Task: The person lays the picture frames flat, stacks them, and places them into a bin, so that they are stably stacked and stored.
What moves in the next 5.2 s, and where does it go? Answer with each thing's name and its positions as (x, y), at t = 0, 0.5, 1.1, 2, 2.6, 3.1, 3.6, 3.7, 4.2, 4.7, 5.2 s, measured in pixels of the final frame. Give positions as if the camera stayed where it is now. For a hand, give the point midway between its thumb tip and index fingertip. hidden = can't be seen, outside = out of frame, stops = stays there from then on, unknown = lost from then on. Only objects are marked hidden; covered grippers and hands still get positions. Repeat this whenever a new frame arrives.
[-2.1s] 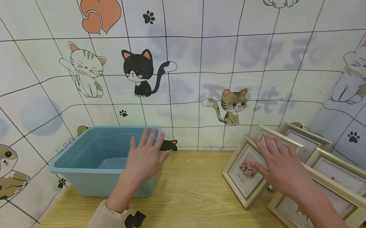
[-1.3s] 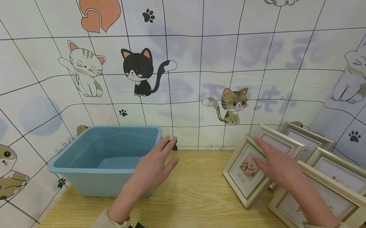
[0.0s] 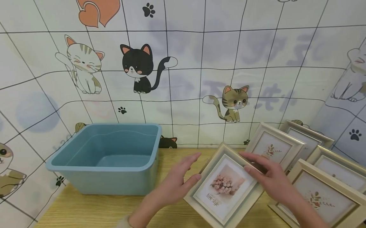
gold picture frame with pink flower photo: (224, 187) (220, 193) (220, 195) (222, 189) (214, 198) (212, 206) stops
left hand: (204, 164) (210, 168) (211, 173) (202, 174) (198, 176) (198, 182) stops
right hand: (245, 160) (244, 166) (244, 168) (251, 168) (246, 191) (243, 205) (243, 210) (243, 210) (241, 210) (242, 210) (263, 201)

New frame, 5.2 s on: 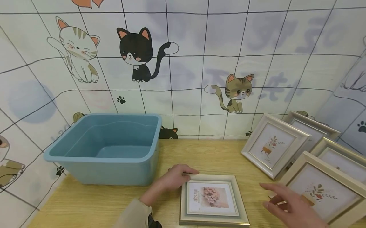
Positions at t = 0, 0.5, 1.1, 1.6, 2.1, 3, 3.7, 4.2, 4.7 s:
cream picture frame with plant print: (316, 193) (316, 193) (315, 195) (304, 186) (266, 186) (232, 196) (233, 194) (237, 186) (226, 187)
left hand: (197, 175) (196, 175) (195, 168) (200, 164) (218, 168) (230, 171) (223, 175) (212, 170) (205, 164)
right hand: (264, 193) (340, 160) (328, 169) (333, 161) (303, 167) (261, 175) (266, 175) (273, 171) (260, 176)

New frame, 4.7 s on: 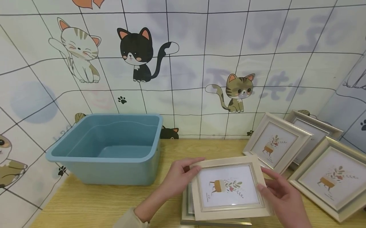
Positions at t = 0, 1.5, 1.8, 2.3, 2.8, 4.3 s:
cream picture frame with plant print: (228, 187) (215, 195) stops
left hand: (206, 163) (197, 172) stops
right hand: (261, 176) (242, 190) (241, 190) (240, 190) (241, 190) (355, 151)

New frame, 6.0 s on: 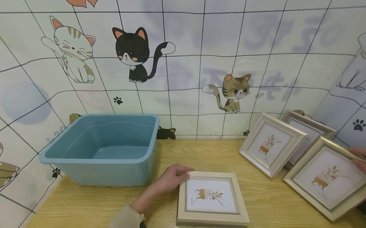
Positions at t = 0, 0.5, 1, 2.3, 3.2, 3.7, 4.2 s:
gold and grey picture frame with plant print: hidden hidden (288, 196) (228, 200) (233, 193) (235, 190) (237, 185)
left hand: (194, 174) (192, 169) (217, 163) (226, 172) (222, 175) (220, 176) (216, 173)

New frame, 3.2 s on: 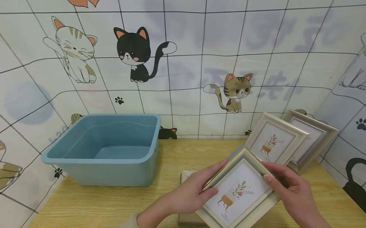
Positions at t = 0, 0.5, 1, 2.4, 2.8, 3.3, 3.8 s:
gold and grey picture frame with plant print: (236, 193) (238, 190) (239, 185) (217, 188) (216, 190) (216, 191) (214, 193)
left hand: (225, 175) (222, 176) (219, 173) (199, 166) (199, 167) stops
right hand: (267, 169) (270, 167) (272, 165) (248, 182) (247, 187) (246, 192) (245, 193)

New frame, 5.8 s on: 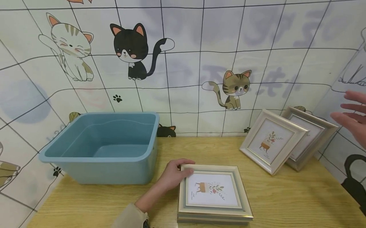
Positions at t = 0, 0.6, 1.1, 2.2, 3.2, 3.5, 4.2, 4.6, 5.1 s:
white picture frame with plant print: (270, 141) (270, 141) (270, 141) (274, 140) (244, 171) (237, 179) (238, 181) (239, 172) (226, 175)
left hand: (196, 167) (196, 167) (196, 167) (197, 167) (208, 148) (222, 153) (225, 160) (214, 161) (202, 152)
right hand: (341, 99) (304, 106) (284, 114) (297, 118) (273, 144) (265, 148) (267, 150) (271, 146) (262, 160)

